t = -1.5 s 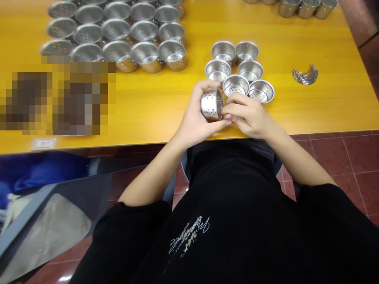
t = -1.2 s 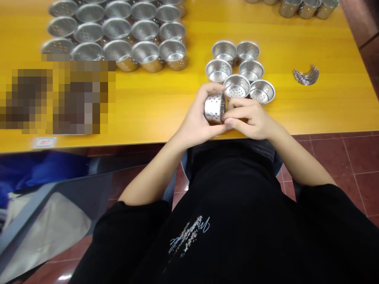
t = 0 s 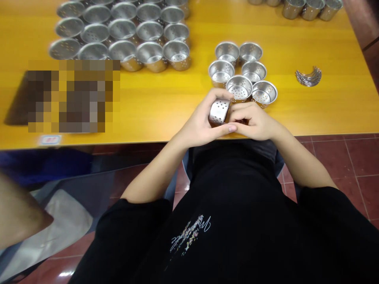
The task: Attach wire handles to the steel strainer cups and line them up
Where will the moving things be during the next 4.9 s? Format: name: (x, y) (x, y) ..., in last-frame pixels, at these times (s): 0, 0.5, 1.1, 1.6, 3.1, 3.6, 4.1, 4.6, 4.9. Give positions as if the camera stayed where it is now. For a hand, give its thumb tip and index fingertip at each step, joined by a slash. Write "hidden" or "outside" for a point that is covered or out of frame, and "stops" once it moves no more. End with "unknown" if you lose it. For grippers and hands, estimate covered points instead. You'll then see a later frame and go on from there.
perforated steel strainer cup: (219, 111) (219, 112) (220, 112) (220, 111) (222, 110) (222, 108) (223, 107) (217, 102) (219, 106)
left hand: (235, 136)/(234, 98) (234, 135)/(233, 98) (235, 134)/(235, 98) (235, 134)/(234, 95) (237, 135)/(234, 95) (236, 135)/(232, 93) (236, 133)/(231, 90) (226, 129)/(221, 82) (228, 135)/(227, 88)
right hand: (225, 129)/(236, 132) (223, 128)/(241, 132) (223, 129)/(241, 131) (225, 127)/(236, 130) (225, 123)/(238, 128) (228, 121)/(240, 126) (230, 119)/(240, 123) (229, 118)/(226, 116) (227, 122)/(224, 124)

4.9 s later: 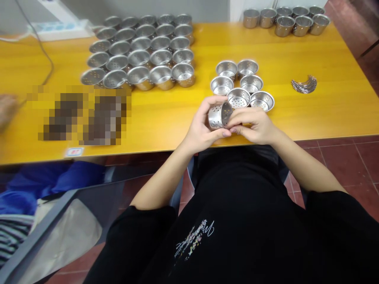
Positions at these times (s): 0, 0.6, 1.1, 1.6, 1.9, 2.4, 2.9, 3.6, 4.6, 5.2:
perforated steel strainer cup: (220, 115) (222, 119) (226, 125) (221, 118) (221, 117) (224, 122) (222, 120) (221, 120) (218, 113) (223, 121)
left hand: (228, 142)/(226, 99) (230, 142)/(231, 105) (229, 146)/(234, 108) (231, 140)/(231, 104) (230, 137)/(229, 103) (231, 141)/(233, 108) (231, 139)/(232, 105) (231, 139)/(234, 107) (224, 127)/(227, 100) (231, 136)/(234, 106)
right hand: (227, 130)/(224, 132) (233, 132)/(229, 136) (233, 115)/(232, 113) (229, 129)/(231, 133) (231, 134)/(235, 130) (233, 115)/(230, 116) (236, 133)/(236, 134) (230, 122)/(225, 124) (230, 123)/(231, 124) (230, 124)/(228, 131)

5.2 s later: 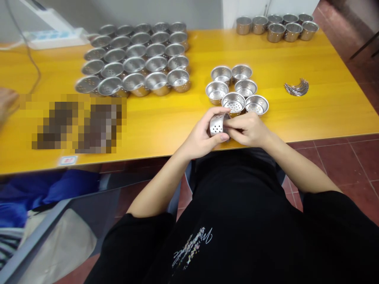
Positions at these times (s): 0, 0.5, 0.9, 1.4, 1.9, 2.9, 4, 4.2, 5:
perforated steel strainer cup: (219, 125) (216, 120) (215, 118) (254, 44) (263, 38) (259, 33) (263, 33) stops
perforated steel strainer cup: (256, 106) (256, 106) (256, 106) (256, 106) (256, 106) (256, 106) (269, 112) (251, 129) (236, 127)
left hand: (227, 140)/(229, 110) (225, 131)/(224, 106) (220, 127)/(222, 105) (220, 122)/(216, 99) (219, 120)/(219, 111) (223, 123)/(224, 112) (233, 132)/(232, 123) (246, 154)/(240, 110) (240, 141)/(236, 114)
right hand: (226, 128)/(224, 134) (229, 134)/(226, 140) (220, 135)/(217, 133) (256, 62)/(254, 61) (270, 50)/(269, 35) (252, 53)/(252, 46) (269, 107)/(280, 109) (254, 122)/(268, 124) (301, 91)/(297, 89)

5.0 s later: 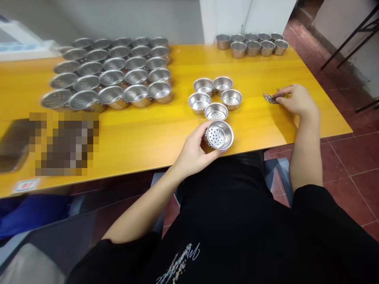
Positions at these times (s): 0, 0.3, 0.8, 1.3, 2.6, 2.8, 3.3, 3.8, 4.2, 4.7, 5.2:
perforated steel strainer cup: (219, 136) (219, 137) (219, 136) (218, 136) (209, 132) (211, 134) (210, 134) (211, 136) (211, 136) stops
curved wire handle: hidden hidden (279, 93) (289, 78) (251, 98) (239, 108) (231, 122) (225, 127) (224, 128) (224, 132) (222, 133)
left hand: (224, 150)/(219, 123) (224, 150)/(219, 123) (223, 150)/(219, 123) (223, 150)/(219, 121) (224, 149)/(206, 118) (224, 150)/(208, 121) (221, 154)/(212, 121) (222, 157)/(215, 123) stops
right hand: (279, 99)/(275, 97) (279, 99)/(276, 98) (279, 96)/(280, 97) (288, 79)/(291, 79) (250, 100)/(249, 114) (242, 113)/(242, 124) (234, 127)/(238, 140) (227, 130)/(233, 139) (226, 132)/(235, 140) (222, 142)/(235, 145) (223, 141)/(239, 141)

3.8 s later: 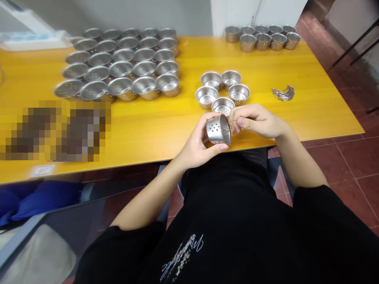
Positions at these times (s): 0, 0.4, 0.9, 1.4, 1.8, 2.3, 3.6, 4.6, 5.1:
curved wire handle: (233, 121) (232, 123) (231, 127) (229, 127) (230, 128) (232, 127) (227, 128) stops
right hand: (236, 125)/(240, 134) (234, 127)/(242, 136) (229, 137)/(242, 141) (229, 136)/(246, 136) (229, 136)/(246, 137) (231, 134)/(247, 138) (226, 135)/(241, 140) stops

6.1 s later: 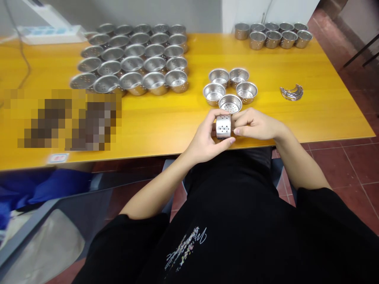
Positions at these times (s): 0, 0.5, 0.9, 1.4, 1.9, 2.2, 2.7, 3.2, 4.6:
right hand: (233, 132)/(246, 137) (232, 126)/(244, 136) (231, 124)/(241, 135) (233, 130)/(244, 138) (232, 130)/(240, 138) (232, 132)/(240, 140) (232, 131)/(241, 139) (233, 135)/(246, 138) (230, 134)/(247, 135)

